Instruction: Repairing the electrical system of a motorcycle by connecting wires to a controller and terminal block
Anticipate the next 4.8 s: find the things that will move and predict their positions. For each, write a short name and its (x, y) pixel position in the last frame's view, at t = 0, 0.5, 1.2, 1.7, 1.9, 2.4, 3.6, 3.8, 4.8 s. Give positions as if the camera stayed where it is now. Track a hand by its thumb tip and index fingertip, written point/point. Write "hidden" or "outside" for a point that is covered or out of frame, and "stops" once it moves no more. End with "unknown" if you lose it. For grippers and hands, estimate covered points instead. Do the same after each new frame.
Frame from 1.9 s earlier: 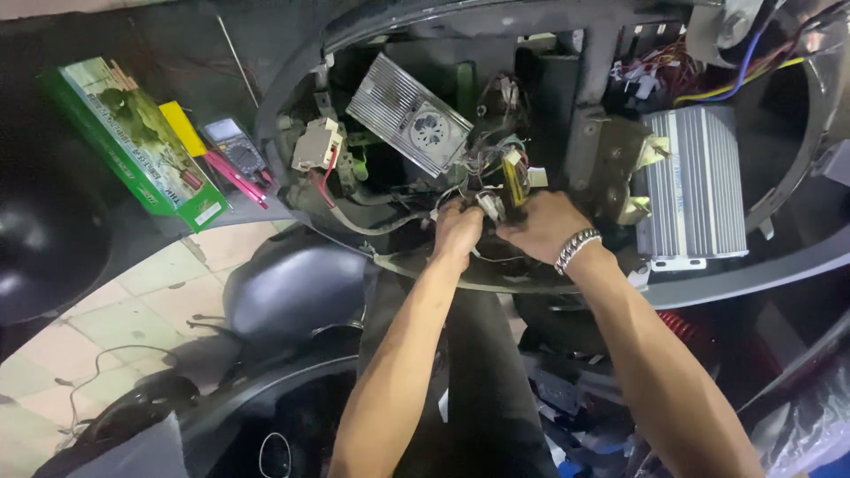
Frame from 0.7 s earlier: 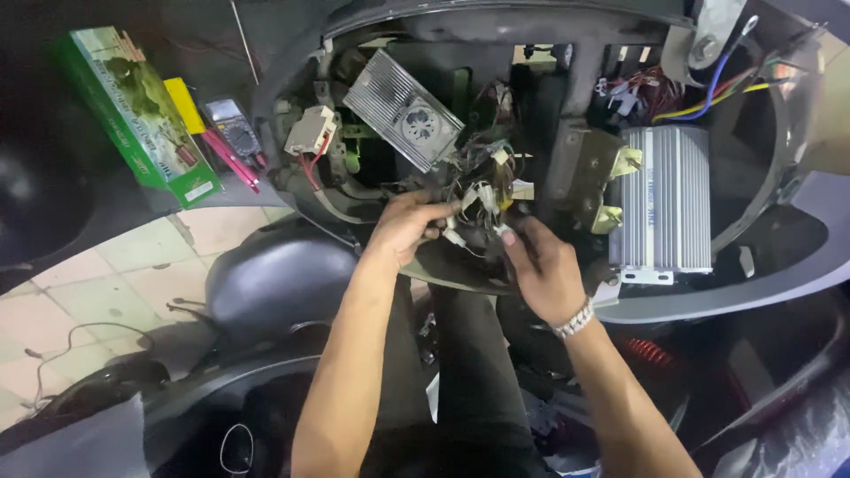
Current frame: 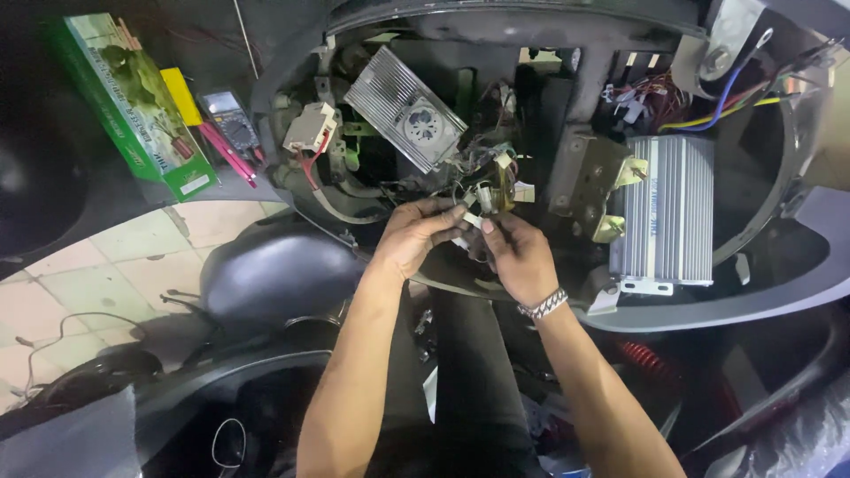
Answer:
left hand: (464, 211)/(462, 206) (468, 208)/(464, 205) (477, 203)/(472, 200) (475, 200)/(470, 200) (472, 202)/(467, 201) (474, 208)/(470, 203) (474, 225)/(471, 219) (458, 210)/(452, 211) (451, 235)/(452, 213)
right hand: (486, 219)/(482, 245) (485, 219)/(484, 238) (489, 217)/(480, 246) (491, 217)/(478, 239) (490, 215)/(477, 239) (479, 215)/(472, 240) (480, 232)/(478, 239) (483, 289)/(490, 265) (507, 252)/(514, 236)

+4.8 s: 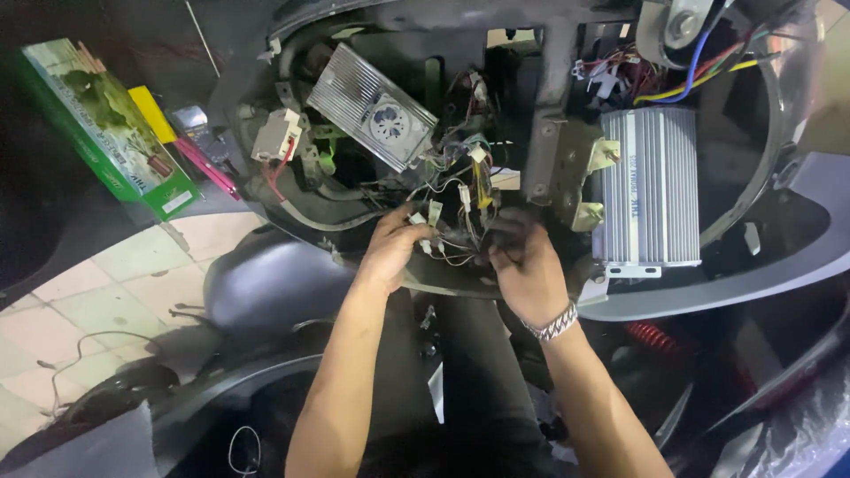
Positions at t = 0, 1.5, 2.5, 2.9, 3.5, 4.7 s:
yellow terminal block: (482, 182) (449, 193) (465, 237) (448, 262) (432, 254) hidden
wires with white connectors: (445, 228) (418, 183) (414, 241) (408, 241) (394, 263) hidden
left hand: (431, 234)/(431, 210) (425, 234)/(384, 180) (391, 224)/(388, 221) (401, 241)/(398, 230) (367, 273)/(367, 261) outside
right hand: (485, 247)/(493, 230) (438, 234)/(459, 183) (487, 222)/(483, 215) (474, 255)/(473, 252) (419, 243)/(428, 230) outside/(87, 453)

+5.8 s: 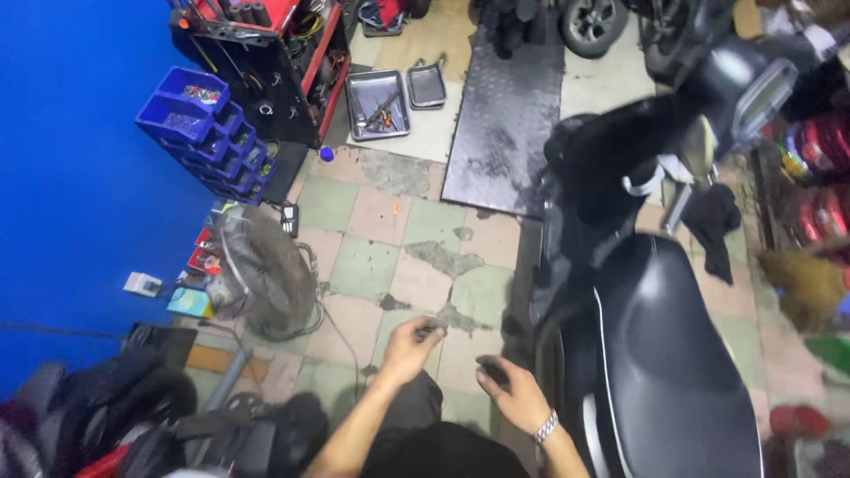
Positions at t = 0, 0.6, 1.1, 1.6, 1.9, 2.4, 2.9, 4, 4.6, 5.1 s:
T-handle socket wrench: (380, 112) (380, 112) (380, 112) (380, 112) (380, 112) (380, 112) (380, 112) (400, 184) (426, 378) outside
left hand: (444, 334)/(445, 330) (413, 78)/(416, 78) outside outside (372, 12)/(374, 17) (394, 127)/(396, 130) (393, 135)/(387, 136) (394, 106)/(404, 117) (458, 382)/(463, 365) outside
right hand: (479, 377)/(479, 363) (427, 50)/(428, 56) outside outside outside (402, 78)/(405, 84) (404, 90)/(405, 95) (369, 164)/(371, 162) (352, 382)/(360, 376) outside

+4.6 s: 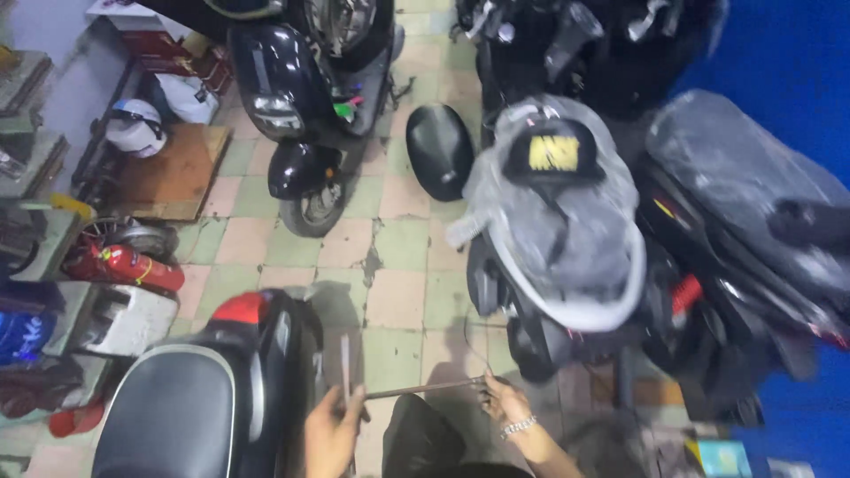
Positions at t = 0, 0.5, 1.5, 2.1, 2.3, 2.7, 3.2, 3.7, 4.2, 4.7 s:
T-handle socket wrench: (414, 389) (395, 198) (407, 37) (364, 23) (367, 22) (377, 19) stops
left hand: (362, 390)/(359, 409) (340, 127)/(341, 131) outside outside outside outside outside outside outside outside
right hand: (484, 373)/(479, 380) (439, 171)/(433, 174) outside (366, 2)/(364, 2) (363, 6)/(367, 13) (366, 1)/(364, 11) (367, 1)/(366, 7) (368, 4)/(368, 13) stops

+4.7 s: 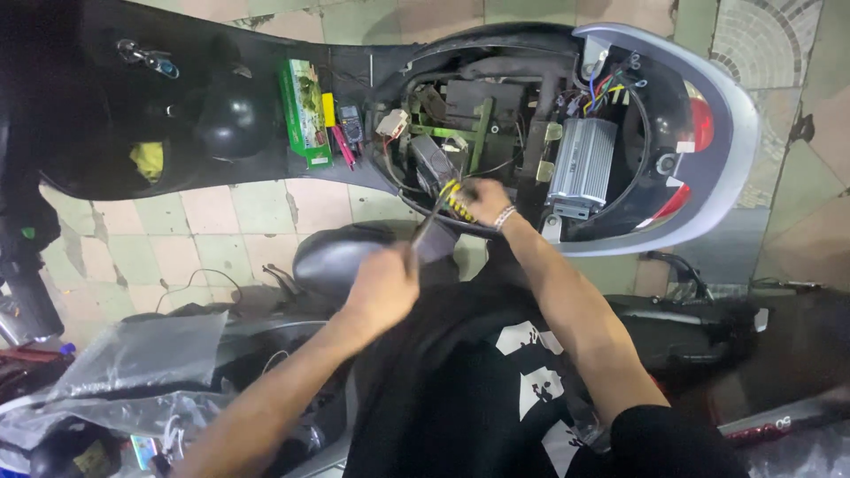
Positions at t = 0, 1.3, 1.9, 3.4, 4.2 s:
yellow terminal block: (457, 200) (460, 201) (460, 201) (463, 201) (481, 183)
T-handle socket wrench: (425, 226) (443, 227) (441, 223) (436, 234) (444, 222)
left hand: (409, 267)/(406, 258) (428, 278)/(428, 267) (426, 267)/(429, 249) (417, 273)/(416, 253) (419, 249)/(426, 270)
right hand: (456, 195)/(458, 188) (460, 187)/(462, 180) (458, 185)/(459, 180) (459, 173)/(459, 182) (486, 157)/(481, 167)

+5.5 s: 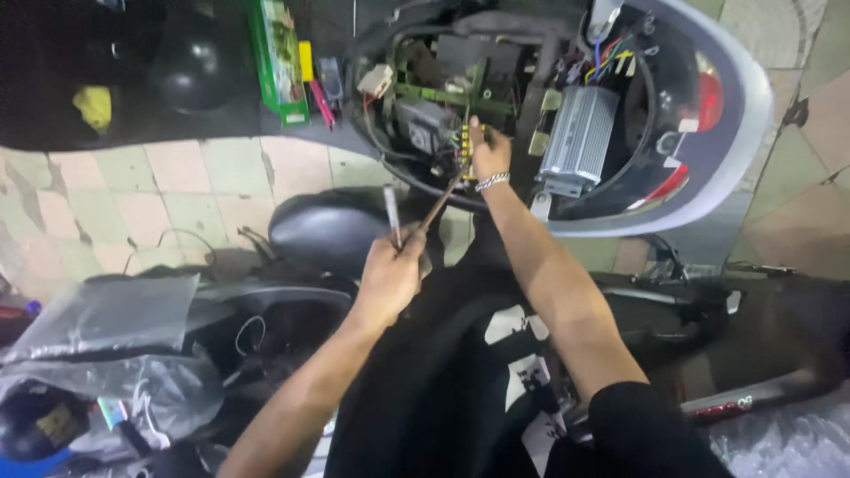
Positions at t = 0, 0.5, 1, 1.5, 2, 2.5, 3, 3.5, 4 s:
yellow terminal block: (466, 151) (463, 158) (458, 162) (463, 160) (462, 157) (457, 159) (457, 159) (452, 162) (440, 164)
T-handle socket wrench: (440, 204) (434, 216) (443, 209) (440, 215) (436, 223) (445, 216) (445, 210) (456, 215) (457, 230)
left hand: (417, 238)/(432, 247) (408, 260)/(411, 246) (421, 251)/(430, 233) (424, 237)/(435, 248) (419, 262)/(420, 244) (425, 268)/(425, 235) (425, 262)/(425, 227) (453, 273)/(444, 278) (454, 288)/(449, 288)
right hand: (471, 126)/(471, 139) (465, 127)/(461, 133) (454, 132)/(451, 140) (479, 120)/(474, 132) (464, 125)/(460, 134) (457, 128)/(453, 137) (456, 128)/(453, 136) (449, 131)/(448, 137) (439, 142)/(441, 151)

